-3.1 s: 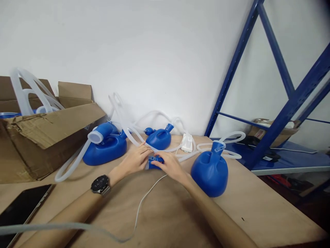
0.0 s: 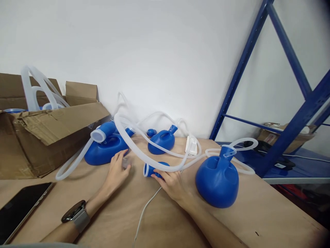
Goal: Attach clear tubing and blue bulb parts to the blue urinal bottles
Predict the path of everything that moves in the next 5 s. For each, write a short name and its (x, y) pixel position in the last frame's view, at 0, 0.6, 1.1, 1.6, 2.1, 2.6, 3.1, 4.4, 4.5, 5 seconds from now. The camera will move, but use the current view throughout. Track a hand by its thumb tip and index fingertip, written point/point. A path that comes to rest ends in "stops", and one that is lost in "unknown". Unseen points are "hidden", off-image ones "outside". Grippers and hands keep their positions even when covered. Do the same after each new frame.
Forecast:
blue bulb-shaped funnel cup: (157, 169) (154, 174) (157, 169) (188, 185) stops
large blue urinal bottle: (217, 180) (217, 180) (217, 180) (217, 180) (219, 185) (228, 191) (222, 192) (187, 181) (188, 181) (189, 184)
translucent white lid with tab: (125, 163) (130, 172) stops
small white plastic ring: (146, 169) (144, 174) (133, 168) (131, 167) stops
long clear corrugated tubing: (142, 156) (142, 156) (142, 156) (142, 156) (142, 156) (136, 150) (142, 152) (139, 136) stops
left hand: (129, 162)/(128, 151) (148, 177)/(141, 184) (137, 169)/(132, 175) (135, 168)/(136, 167) (144, 195)/(156, 191) (146, 166)/(141, 149) (137, 146)/(137, 147) (159, 159)/(164, 145) (158, 158)/(168, 146) (154, 158)/(166, 151)
right hand: (154, 174)/(153, 171) (152, 181)/(152, 180) (154, 178)/(154, 172) (172, 185)/(167, 183) (223, 168)/(222, 159) (223, 173)/(215, 155) (213, 156)/(212, 161) (168, 148)/(166, 153) (169, 149)/(167, 154) (170, 154)/(168, 158)

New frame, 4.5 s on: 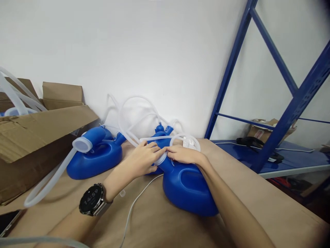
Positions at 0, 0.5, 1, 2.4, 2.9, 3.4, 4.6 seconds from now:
large blue urinal bottle: (189, 187) (192, 191) (194, 190) (195, 191) (196, 193) (196, 195) (197, 199)
thick white plastic ring: (160, 158) (159, 161) (160, 162) (160, 163) (160, 174) (160, 169) (151, 177)
left hand: (156, 164)/(165, 150) (151, 165)/(164, 156) (156, 170)/(168, 154) (153, 169)/(173, 154) (150, 171)/(178, 170) (130, 158)/(139, 150) (168, 178)/(148, 176)
right hand: (167, 153)/(165, 159) (168, 158)/(167, 163) (168, 160)/(166, 155) (171, 182)/(164, 162) unknown

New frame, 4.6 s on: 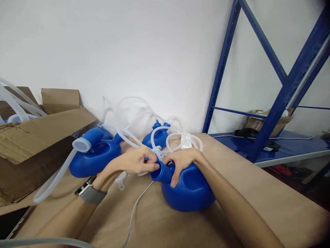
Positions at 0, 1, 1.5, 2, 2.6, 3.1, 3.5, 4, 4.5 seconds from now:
blue bulb-shaped funnel cup: (148, 162) (148, 162) (148, 162) (156, 162) (145, 154) (141, 139) (143, 138) (143, 134) (138, 130)
large blue urinal bottle: (187, 186) (198, 179) (213, 181) stops
small white plastic ring: hidden (119, 175) (137, 158) (142, 164) (144, 174) stops
thick white plastic ring: (146, 169) (147, 209) stops
long clear corrugated tubing: (129, 142) (129, 142) (129, 142) (129, 142) (129, 142) (166, 153) (166, 153) (154, 151) (152, 152)
left hand: (160, 170)/(142, 168) (117, 181)/(123, 172) (134, 165)/(140, 155) (148, 173)/(155, 154) (139, 158)/(140, 148) (140, 146)/(142, 130) (141, 146)/(142, 130) (138, 138)/(134, 126) (132, 127)/(127, 123)
right hand: (173, 188)/(166, 176) (180, 174)/(176, 164) (166, 167)/(156, 144) (170, 169)/(159, 152) (171, 163)/(164, 149) (160, 144)/(161, 152) (159, 146)/(160, 149) (160, 137)/(161, 142) (163, 134)/(162, 137)

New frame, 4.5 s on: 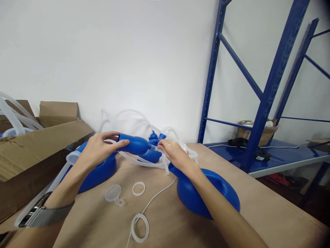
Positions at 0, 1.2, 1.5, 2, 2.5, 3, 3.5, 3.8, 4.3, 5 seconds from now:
blue bulb-shaped funnel cup: (134, 145) (130, 148) (131, 148) (106, 129) (124, 145) (126, 144) (126, 144) (129, 145) (132, 147) (135, 149)
left hand: (128, 140)/(123, 135) (131, 145)/(125, 136) (131, 146)/(125, 135) (101, 129)/(97, 121) (124, 140)/(119, 133) (125, 141)/(119, 133) (124, 142)/(119, 132) (129, 143)/(121, 134) (130, 151)/(127, 139) (135, 156)/(134, 141)
right hand: (159, 146)/(158, 149) (146, 159)/(141, 146) (148, 159)/(143, 143) (153, 164)/(143, 150) (154, 151)/(147, 147) (153, 151)/(149, 151) (155, 150)/(149, 149) (157, 148)/(151, 150) (160, 145)/(155, 148) (158, 145)/(157, 152)

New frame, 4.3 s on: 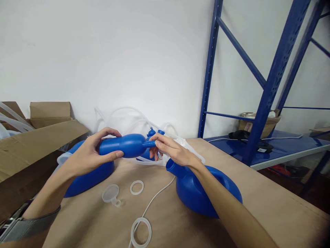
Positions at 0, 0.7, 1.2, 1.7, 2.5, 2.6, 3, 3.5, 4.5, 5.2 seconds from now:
blue bulb-shaped funnel cup: (124, 146) (126, 149) (122, 177) (116, 177) (97, 177) stops
left hand: (122, 151)/(119, 138) (128, 155)/(127, 139) (123, 178)/(126, 163) (129, 170)/(131, 162) (150, 149)/(146, 151) (150, 148)/(145, 153) (148, 143)/(143, 149) (145, 141)/(145, 147) (147, 146)/(141, 149) (142, 142)/(142, 145)
right hand: (154, 142)/(149, 146) (152, 143)/(152, 151) (158, 141)/(159, 139) (153, 143)/(155, 143) (145, 146)/(151, 146) (144, 146)/(150, 147) (141, 144)/(150, 145) (141, 144)/(152, 144) (138, 143)/(150, 143) (139, 148)/(151, 144)

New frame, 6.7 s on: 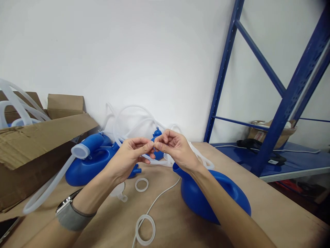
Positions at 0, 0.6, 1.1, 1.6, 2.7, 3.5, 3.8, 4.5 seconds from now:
blue bulb-shaped funnel cup: (131, 172) (131, 172) (131, 172) (131, 172) (131, 172) (129, 174) (128, 173) (174, 197)
thick white plastic ring: (145, 230) (145, 230) (145, 230) (145, 230) (145, 226) (160, 186) (163, 183) (165, 182)
left hand: (158, 143)/(155, 148) (159, 145)/(154, 148) (158, 144)/(154, 152) (157, 144)/(152, 152) (126, 191)/(127, 187) (124, 177)/(124, 164) (124, 168)/(112, 149) (158, 197)/(159, 165)
right hand: (155, 144)/(167, 143) (149, 148)/(166, 143) (154, 145)/(167, 145) (154, 146)/(163, 143) (138, 246)/(132, 227) (164, 172)/(162, 179) (165, 171)/(158, 178) (161, 182)/(159, 174)

